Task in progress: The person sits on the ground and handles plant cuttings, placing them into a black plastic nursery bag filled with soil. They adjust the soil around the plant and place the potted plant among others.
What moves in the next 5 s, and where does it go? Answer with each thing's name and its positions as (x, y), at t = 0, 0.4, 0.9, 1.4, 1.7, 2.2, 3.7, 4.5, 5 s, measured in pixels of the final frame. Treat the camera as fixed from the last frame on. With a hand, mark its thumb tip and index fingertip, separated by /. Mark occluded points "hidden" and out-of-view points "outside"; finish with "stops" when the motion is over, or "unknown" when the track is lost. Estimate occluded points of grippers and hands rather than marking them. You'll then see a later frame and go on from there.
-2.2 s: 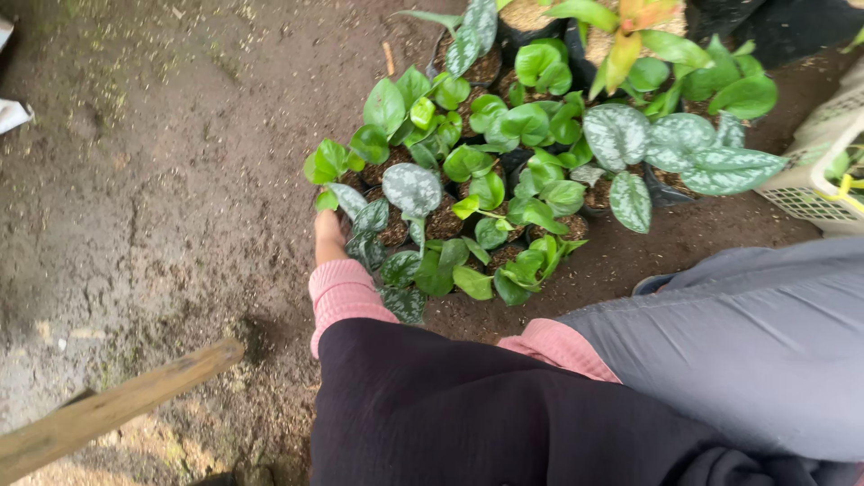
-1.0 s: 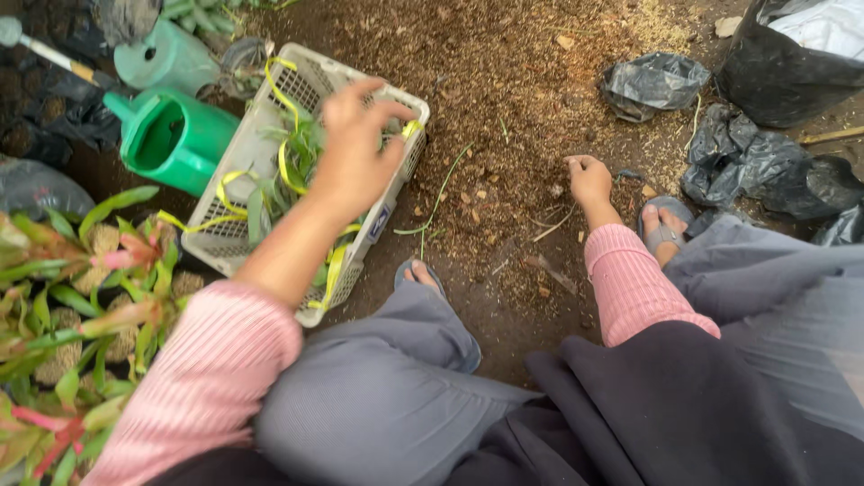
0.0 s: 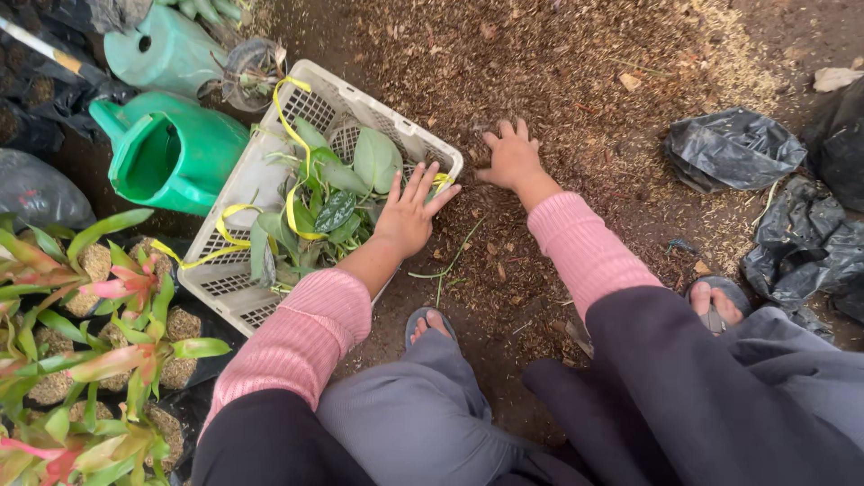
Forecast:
small black plastic nursery bag: (733, 149) (733, 149) (733, 149) (733, 149) (733, 149) (733, 149) (770, 210) outside (674, 182)
long thin green stem: (456, 255) (456, 255) (456, 255) (456, 255) (456, 255) (435, 273) (695, 30) stops
left hand: (427, 220)/(459, 183) (432, 218)/(462, 182) (431, 219)/(461, 182) (434, 217)/(464, 181) (433, 214)/(465, 180) (430, 212)/(467, 179) (407, 220)/(433, 178) (491, 249)/(508, 216) (579, 164)/(579, 154)
right hand: (475, 181)/(483, 136) (517, 222)/(515, 184) (537, 176)/(515, 141) (537, 158)/(546, 152) (515, 196)/(519, 179) (465, 271)/(461, 260) (795, 185)/(793, 177) outside (721, 231)/(687, 214)

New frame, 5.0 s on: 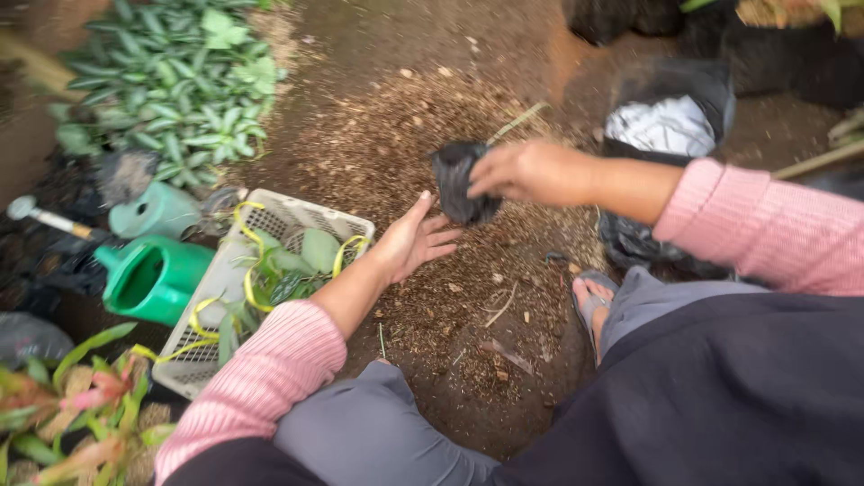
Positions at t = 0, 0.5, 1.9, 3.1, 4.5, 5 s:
small black plastic nursery bag: (463, 182) (459, 246) (434, 272) (429, 270) (422, 263) (429, 258)
left hand: (425, 195)/(439, 198) (434, 216)/(446, 208) (411, 265)/(425, 258) (420, 275)/(424, 247) (409, 281)/(405, 251) (428, 273)/(419, 242)
right hand: (495, 200)/(470, 194) (485, 276)/(446, 262) (480, 305)/(456, 293) (427, 285)/(431, 279) (454, 264)/(438, 246) (421, 240)/(416, 229)

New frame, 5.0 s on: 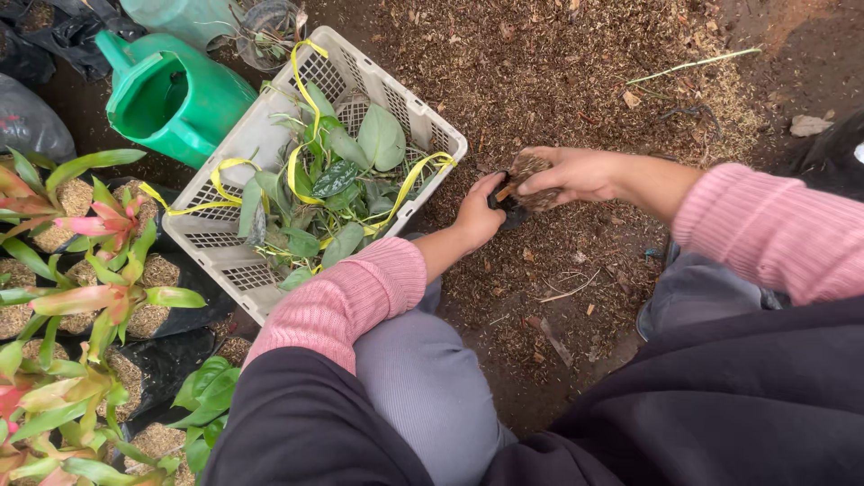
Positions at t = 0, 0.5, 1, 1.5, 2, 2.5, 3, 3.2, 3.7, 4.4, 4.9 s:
small black plastic nursery bag: (506, 197) (500, 198) (489, 206) (496, 206) (481, 200) (482, 203) (499, 205) (494, 207) (491, 206) (494, 206) (508, 169)
left hand: (499, 215)/(502, 173) (484, 218)/(484, 176) (467, 220)/(476, 179) (470, 218)/(488, 187) (463, 215)/(480, 182) (460, 213)/(471, 182) (502, 235)/(501, 217) (492, 248)/(490, 235) (476, 238)/(477, 237) (477, 237)/(481, 237) (480, 193)/(486, 193)
right hand: (521, 190)/(513, 163) (516, 173)/(506, 169) (543, 226)/(505, 225) (551, 213)/(539, 202) (500, 215)/(484, 213) (506, 201)/(481, 203) (560, 128)/(526, 113) (525, 184)/(509, 149) (513, 196)/(500, 177) (511, 191)/(521, 183) (530, 155)/(551, 153)

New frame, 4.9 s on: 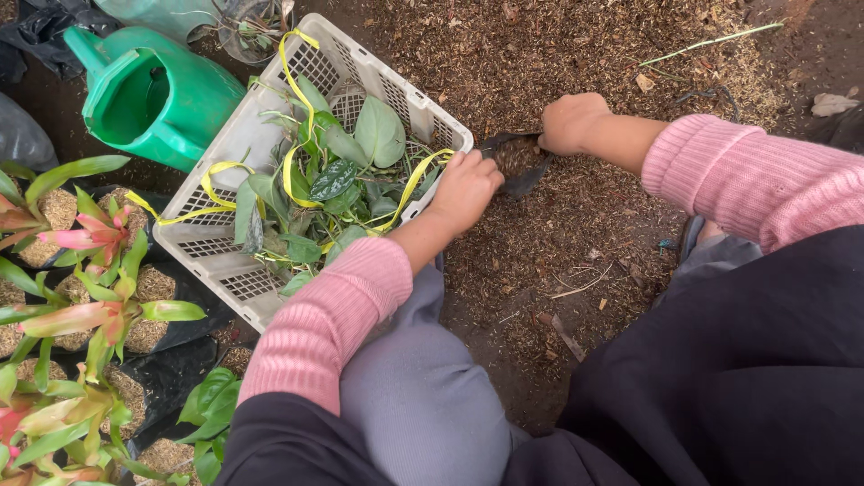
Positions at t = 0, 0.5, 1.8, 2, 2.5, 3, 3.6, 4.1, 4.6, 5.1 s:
small black plastic nursery bag: (514, 161) (517, 155) (530, 166) (536, 164) (542, 178) (555, 173) stops
left hand: (486, 187)/(493, 187) (499, 199)/(518, 188) (499, 206)/(513, 198) (502, 200)/(519, 191) (492, 254)/(507, 248) (484, 280)/(497, 269) (498, 237)/(515, 228) (353, 185)/(339, 165) (300, 158)/(307, 153) (352, 214)/(334, 181)
right hand: (538, 145)/(559, 142) (541, 217)/(531, 189) (559, 175)/(516, 169) (563, 176)/(539, 167) (569, 184)/(558, 174) (523, 237)/(500, 231) (549, 202)/(546, 192) (637, 238)/(611, 225) (614, 241)/(595, 228) (627, 262)/(604, 249)

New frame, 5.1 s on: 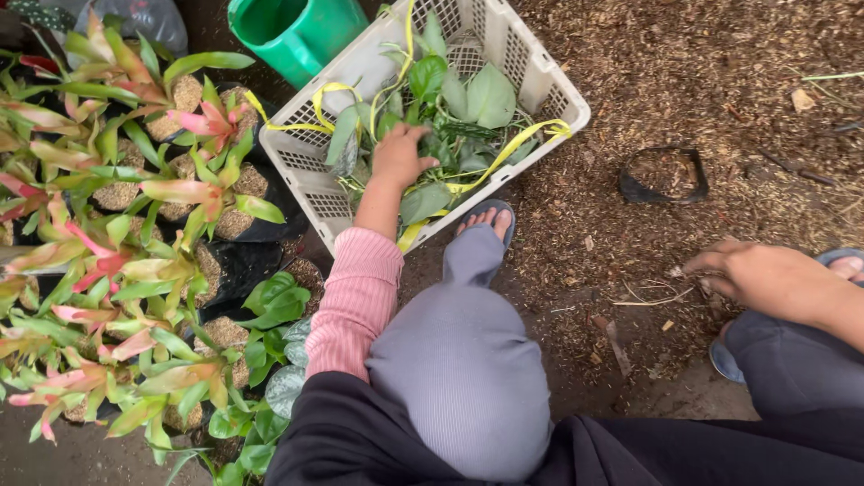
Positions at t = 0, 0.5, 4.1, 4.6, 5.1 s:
left hand: (436, 165)/(428, 129) (396, 126)/(384, 110) (505, 112)/(517, 82) unknown
right hand: (711, 288)/(688, 269) (711, 284)/(685, 266) (565, 62)/(551, 52) (669, 225)/(651, 214) (717, 365)/(694, 339)

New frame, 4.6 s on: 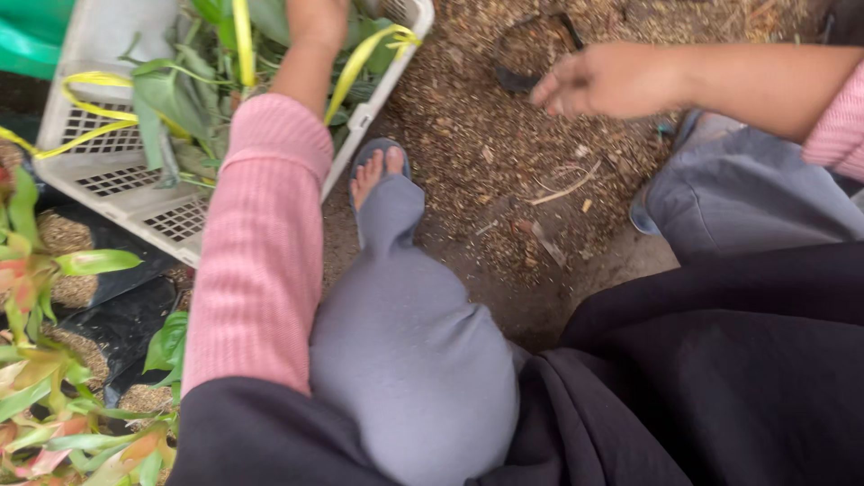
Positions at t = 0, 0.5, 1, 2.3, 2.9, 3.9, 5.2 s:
bunch of green leafy cuttings: hidden hidden (406, 105) (402, 13) (358, 63) (407, 16) (380, 22)
cutting with large round green leaf: hidden hidden hidden (183, 10) (183, 10) (183, 10) (248, 7)
right hand: (558, 109)/(538, 100) (638, 227)/(613, 207) (430, 149)/(408, 100) (398, 106)/(386, 90) (384, 111)/(375, 90) (403, 97)/(393, 82) (373, 110)/(367, 99)

